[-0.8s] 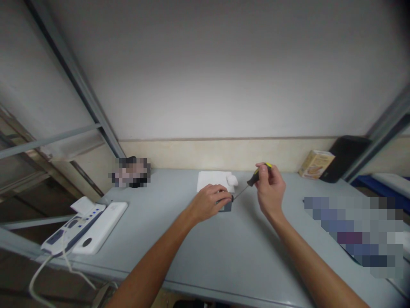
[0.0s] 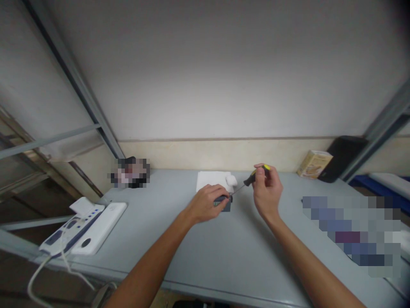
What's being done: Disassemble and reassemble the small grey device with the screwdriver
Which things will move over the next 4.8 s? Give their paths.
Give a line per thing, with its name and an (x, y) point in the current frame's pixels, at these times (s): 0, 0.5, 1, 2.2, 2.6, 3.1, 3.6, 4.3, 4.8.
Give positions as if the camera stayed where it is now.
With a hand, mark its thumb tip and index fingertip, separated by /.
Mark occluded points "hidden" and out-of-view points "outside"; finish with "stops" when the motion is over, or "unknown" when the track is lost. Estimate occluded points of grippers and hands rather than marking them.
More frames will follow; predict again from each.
black and yellow screwdriver: (251, 179) (249, 179) (249, 179) (239, 174) (239, 175) (244, 176) (243, 176) (241, 176) (240, 175)
right hand: (258, 169)/(254, 168) (255, 170)/(252, 169) (254, 170)/(252, 169) (239, 165)/(236, 158) (242, 169)/(241, 160) (248, 167)/(247, 161) (246, 169)/(245, 159) (246, 169)/(244, 158) (241, 171)/(242, 157)

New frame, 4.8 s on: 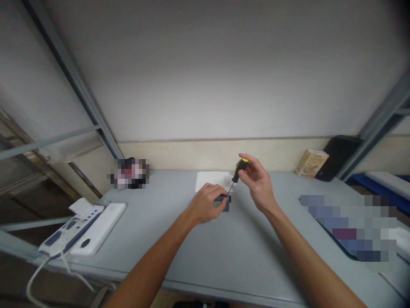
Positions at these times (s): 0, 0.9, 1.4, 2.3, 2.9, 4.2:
black and yellow screwdriver: (238, 174) (239, 173) (246, 170) (242, 174) (245, 179) (248, 184)
small grey device: (219, 203) (218, 203) (217, 203) (217, 203) (217, 204) (229, 206)
tiny black screw: hidden hidden (220, 190) (206, 188) stops
left hand: (225, 200)/(228, 199) (224, 199)/(227, 198) (219, 189)/(220, 189) (202, 185)/(203, 184) (216, 207)/(220, 196) (222, 218)/(228, 201)
right hand: (239, 171)/(239, 156) (242, 169)/(246, 157) (251, 165)/(258, 154) (246, 167)/(252, 160) (248, 167)/(249, 161) (243, 174)/(247, 170)

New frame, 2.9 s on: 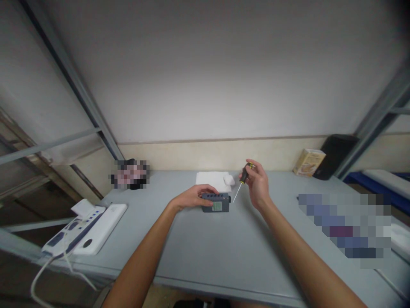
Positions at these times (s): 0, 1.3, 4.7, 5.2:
black and yellow screwdriver: (243, 178) (246, 183) (251, 174) (255, 174)
small grey device: (216, 203) (227, 205) (224, 206) (224, 206)
left hand: (215, 206)/(219, 196) (221, 217)/(226, 200) unknown
right hand: (246, 167)/(247, 161) (241, 173)/(245, 170) (252, 164)/(261, 160) (253, 163)/(263, 159)

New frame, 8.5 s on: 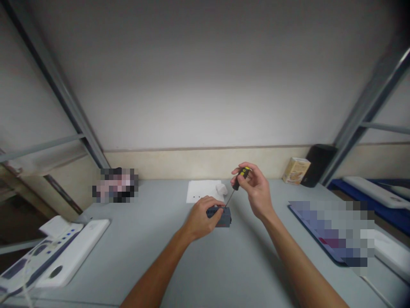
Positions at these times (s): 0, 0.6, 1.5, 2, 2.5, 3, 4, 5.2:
left hand: (222, 210)/(226, 208) (221, 210)/(225, 209) (220, 211)/(227, 209) (222, 212)/(226, 209) (222, 212)/(226, 209) (226, 218)/(225, 212) (223, 213)/(227, 207) (211, 195)/(212, 197)
right hand: (238, 175)/(241, 168) (238, 175)/(241, 168) (237, 176)/(241, 168) (238, 175)/(241, 168) (238, 176)/(241, 168) (237, 176)/(240, 169) (238, 177)/(240, 170) (248, 171)/(253, 165)

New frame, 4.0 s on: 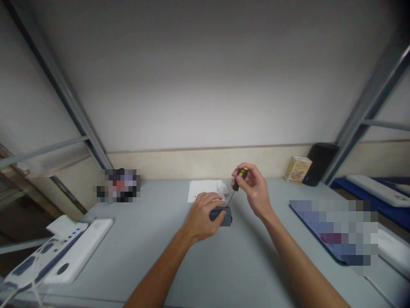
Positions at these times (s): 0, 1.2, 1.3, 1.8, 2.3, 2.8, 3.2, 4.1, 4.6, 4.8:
black and yellow screwdriver: (237, 185) (244, 178) (246, 177) (236, 183) (234, 184) (233, 184) (222, 187) (212, 185) stops
tiny black screw: hidden (212, 195) (206, 187) (205, 187) hidden hidden hidden hidden hidden hidden
left hand: (223, 212)/(228, 206) (212, 194)/(214, 197) (206, 188)/(207, 190) (204, 188)/(205, 189) (206, 192)/(206, 192) (200, 191)/(201, 191) (203, 202)/(207, 201) (207, 209)/(206, 207) stops
right hand: (238, 176)/(240, 169) (248, 171)/(254, 164) (249, 170)/(256, 166) (238, 173)/(243, 169) (236, 175)/(241, 170) (235, 175)/(240, 170) (223, 182)/(230, 174) (213, 179)/(210, 170) (218, 179)/(215, 169) (217, 179)/(216, 169)

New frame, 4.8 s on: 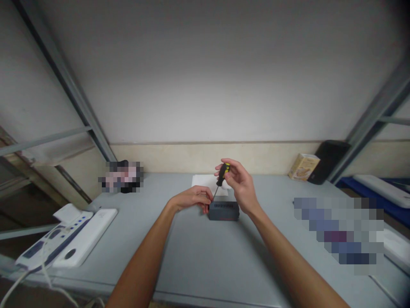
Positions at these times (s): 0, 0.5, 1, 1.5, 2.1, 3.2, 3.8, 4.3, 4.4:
black and yellow screwdriver: (220, 180) (223, 178) (235, 173) (251, 180) hidden hidden (238, 197) (255, 195) (258, 195)
grey device cover with red lettering: hidden hidden hidden hidden hidden hidden (228, 203) (243, 204) (246, 205)
tiny black screw: hidden (211, 202) (200, 183) hidden hidden hidden hidden hidden hidden
left hand: (214, 204)/(212, 201) (214, 205)/(212, 202) (200, 184)/(201, 186) (214, 204)/(218, 191) (218, 197)/(222, 197) (259, 247)/(269, 246) (221, 219)/(224, 200) (216, 220)/(223, 199) (215, 220)/(221, 200)
right hand: (224, 173)/(222, 163) (229, 170)/(228, 161) (241, 165)/(247, 161) (243, 169)/(245, 170) (225, 193)/(228, 195) (227, 189)/(229, 192) (230, 200)/(236, 201) (245, 203)/(251, 202) (247, 203)/(253, 202)

